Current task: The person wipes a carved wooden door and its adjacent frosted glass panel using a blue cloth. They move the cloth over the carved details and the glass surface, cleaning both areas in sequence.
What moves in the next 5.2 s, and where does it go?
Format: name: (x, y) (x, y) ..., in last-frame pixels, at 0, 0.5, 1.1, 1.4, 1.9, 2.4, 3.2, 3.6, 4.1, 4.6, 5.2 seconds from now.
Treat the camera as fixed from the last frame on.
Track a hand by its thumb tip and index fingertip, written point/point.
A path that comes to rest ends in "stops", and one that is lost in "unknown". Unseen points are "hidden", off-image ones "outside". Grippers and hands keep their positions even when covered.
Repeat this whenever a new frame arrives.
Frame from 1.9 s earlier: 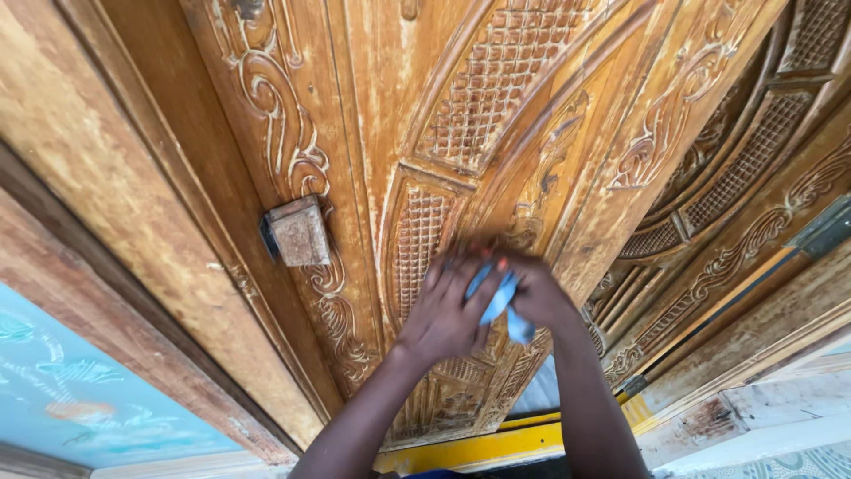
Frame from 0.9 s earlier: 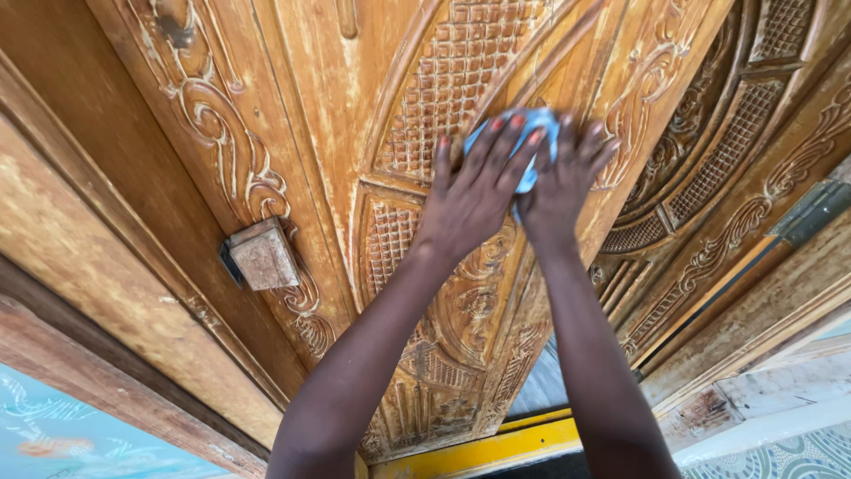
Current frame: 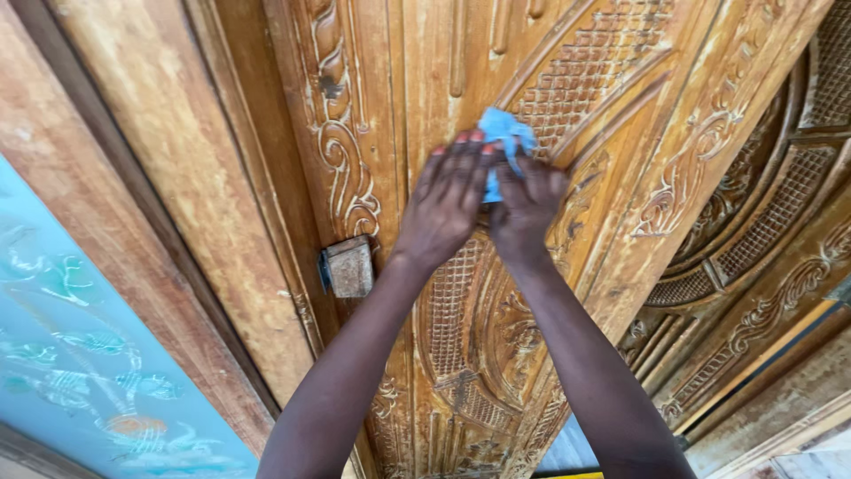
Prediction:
blue cloth: (503, 149) (479, 150) (614, 118) (538, 188) (606, 91) (593, 88) (515, 175) (660, 45) (532, 151) (369, 153) (360, 174)
left hand: (462, 179)/(487, 144) (451, 188)/(448, 127) (591, 132)/(631, 78) (505, 207)/(540, 164) (573, 99)/(618, 40) (564, 116)/(606, 60) (480, 190)/(520, 145) (633, 56)/outside (504, 177)/(533, 138) (364, 191)/(347, 143) (357, 217)/(308, 172)
right hand: (506, 166)/(494, 152) (488, 171)/(472, 145) (632, 154)/(632, 105) (551, 205)/(544, 181) (626, 90)/(622, 63) (593, 119)/(611, 79) (534, 173)/(527, 159) (658, 43)/(676, 24) (539, 175)/(546, 157) (377, 167)/(368, 148) (351, 193)/(346, 193)

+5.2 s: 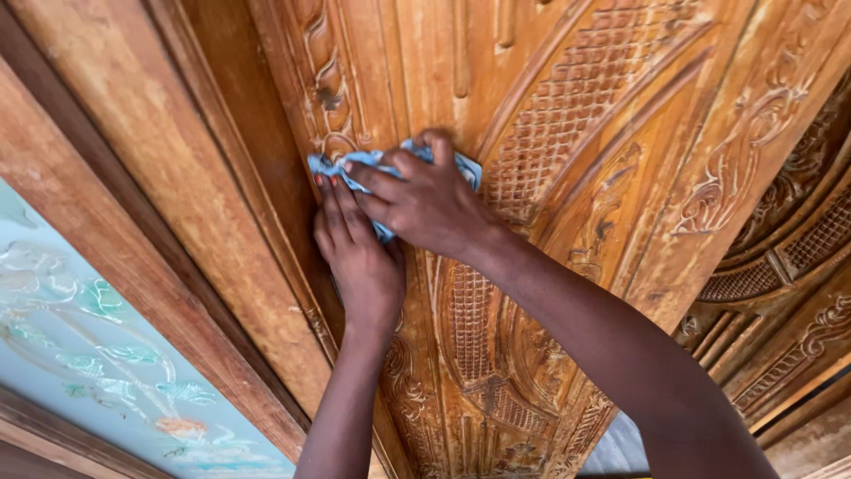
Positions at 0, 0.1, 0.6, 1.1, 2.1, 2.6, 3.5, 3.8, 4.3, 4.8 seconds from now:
blue cloth: (388, 184) (397, 188) (586, 103) (606, 145) (714, 63) (618, 167) (668, 77) (594, 181) (569, 195) (695, 62)
left hand: (384, 226)/(337, 183) (394, 226)/(354, 185) (557, 139)/(592, 78) (590, 173)/(630, 122) (686, 66)/outside (575, 185)/(615, 137) (658, 126)/(692, 63) (565, 201)/(591, 158) (544, 209)/(584, 171) (688, 92)/(741, 34)
right hand: (379, 203)/(374, 203) (387, 203)/(383, 198) (593, 109)/(600, 97) (610, 168)/(617, 160) (730, 54)/(745, 30) (590, 194)/(613, 150) (657, 122)/(712, 70) (576, 196)/(613, 159) (570, 205)/(600, 169) (693, 95)/(745, 43)

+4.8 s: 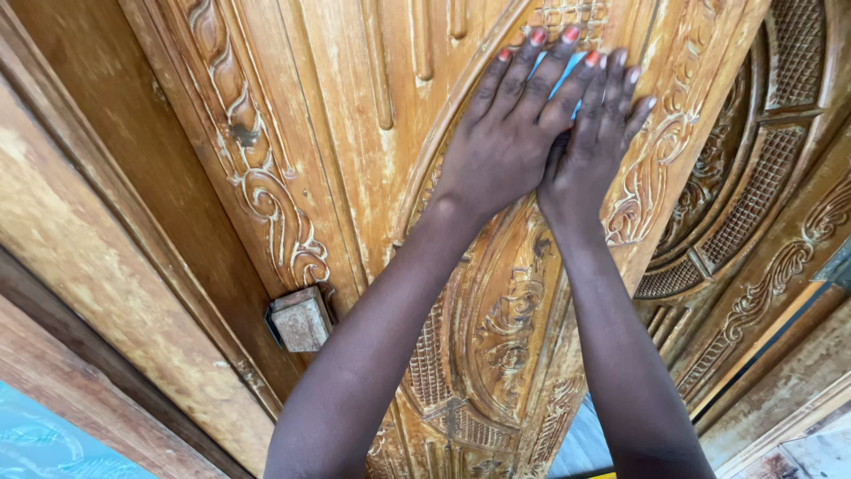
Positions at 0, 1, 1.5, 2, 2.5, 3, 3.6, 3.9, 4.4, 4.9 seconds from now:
blue cloth: (561, 82) (665, 40) (627, 69) (558, 127) (485, 213) (460, 275) (454, 347) (455, 377) (459, 414) (524, 297)
left hand: (560, 113)/(592, 56) (618, 69)/outside (590, 91)/(623, 18) (533, 152)/(563, 91) (464, 244)/(480, 197) (430, 303)/(454, 263) (418, 372)/(449, 341) (425, 401)/(451, 375) (443, 439)/(461, 412) (493, 324)/(533, 299)
right hand: (570, 112)/(602, 61) (645, 61)/(664, 14) (616, 93)/(642, 31) (556, 160)/(579, 102) (488, 240)/(500, 205) (463, 299)/(469, 269) (455, 373)/(460, 344) (459, 401)/(460, 378) (476, 434)/(470, 412) (555, 320)/(548, 296)

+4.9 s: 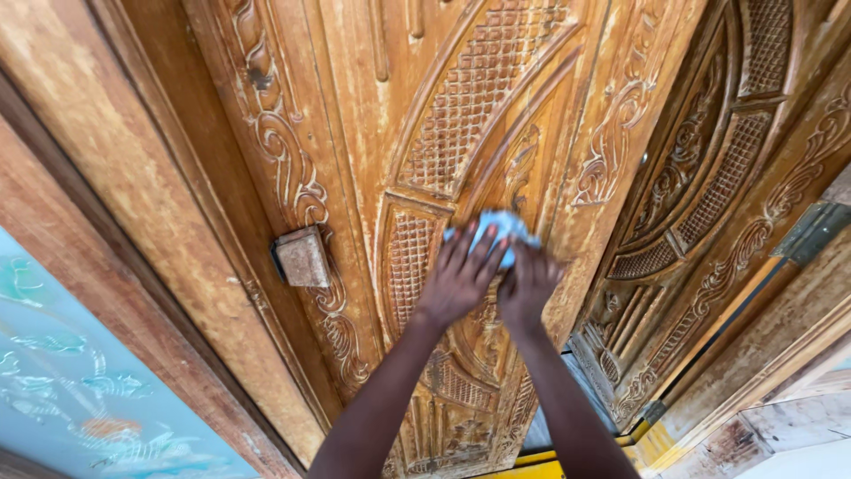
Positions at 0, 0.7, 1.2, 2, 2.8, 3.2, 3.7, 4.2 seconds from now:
blue cloth: (495, 239) (505, 235) (514, 214) (543, 209) (592, 83) (589, 66) (594, 130) (593, 202)
left hand: (468, 263)/(502, 240) (479, 260)/(490, 229) (487, 233)/(507, 198) (520, 226)/(540, 191) (547, 114)/(571, 65) (557, 96)/(579, 52) (582, 155)/(601, 120) (575, 227)/(603, 199)
right hand: (520, 262)/(514, 238) (497, 245)/(502, 224) (519, 222)/(517, 196) (545, 219)/(554, 191) (597, 90)/(580, 56) (598, 82)/(583, 47) (608, 152)/(610, 118) (581, 218)/(607, 200)

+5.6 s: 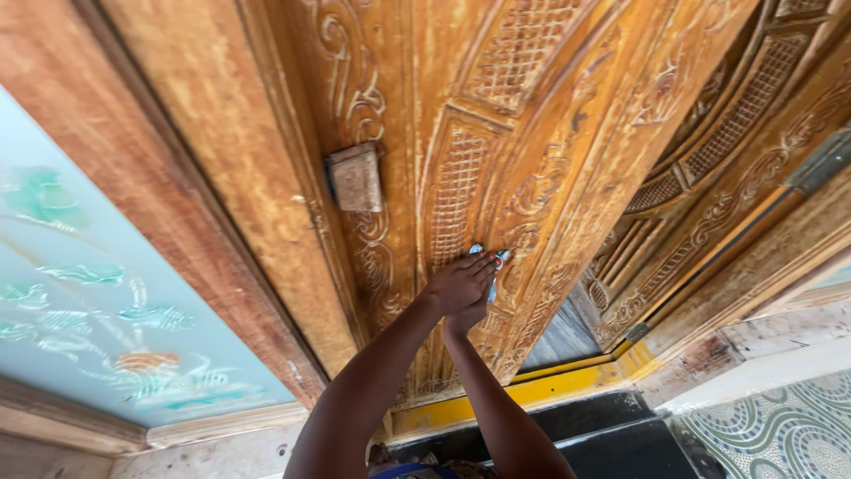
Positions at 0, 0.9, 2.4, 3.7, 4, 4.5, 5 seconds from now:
blue cloth: (489, 269) (389, 282) (390, 252) (285, 155) (318, 238) (393, 411) (208, 348)
left hand: (477, 284)/(490, 267) (382, 306)/(383, 277) (392, 284)/(378, 258) (319, 197)/(280, 163) (340, 272)/(319, 244) (391, 419)/(386, 396) (219, 449)/(189, 429)
right hand: (460, 280)/(491, 271) (389, 296)/(391, 279) (404, 269)/(399, 257) (299, 182)/(281, 146) (319, 246)/(310, 223) (398, 406)/(376, 383) (212, 390)/(175, 375)

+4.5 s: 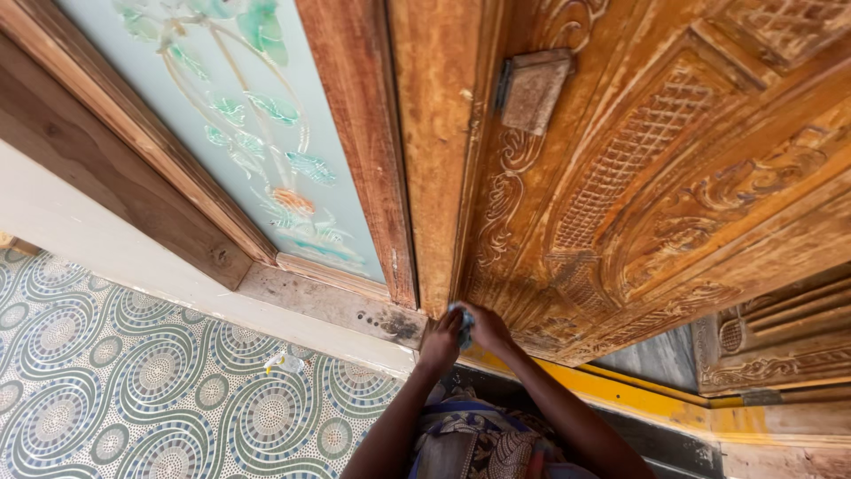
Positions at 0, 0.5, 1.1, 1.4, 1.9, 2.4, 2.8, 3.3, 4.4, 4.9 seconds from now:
blue cloth: (461, 326) (359, 189) (285, 100) (248, 87) (188, 65) (193, 84) (196, 97) outside outside outside
left hand: (457, 331)/(461, 310) (329, 279)/(312, 253) (373, 239)/(349, 216) (375, 242)/(347, 218) (374, 246)/(349, 219) (375, 246)/(351, 218) (338, 245)/(330, 215) (219, 136)/(111, 76) outside outside
right hand: (468, 324)/(457, 295) (347, 228)/(330, 199) (291, 139)/(243, 116) unknown

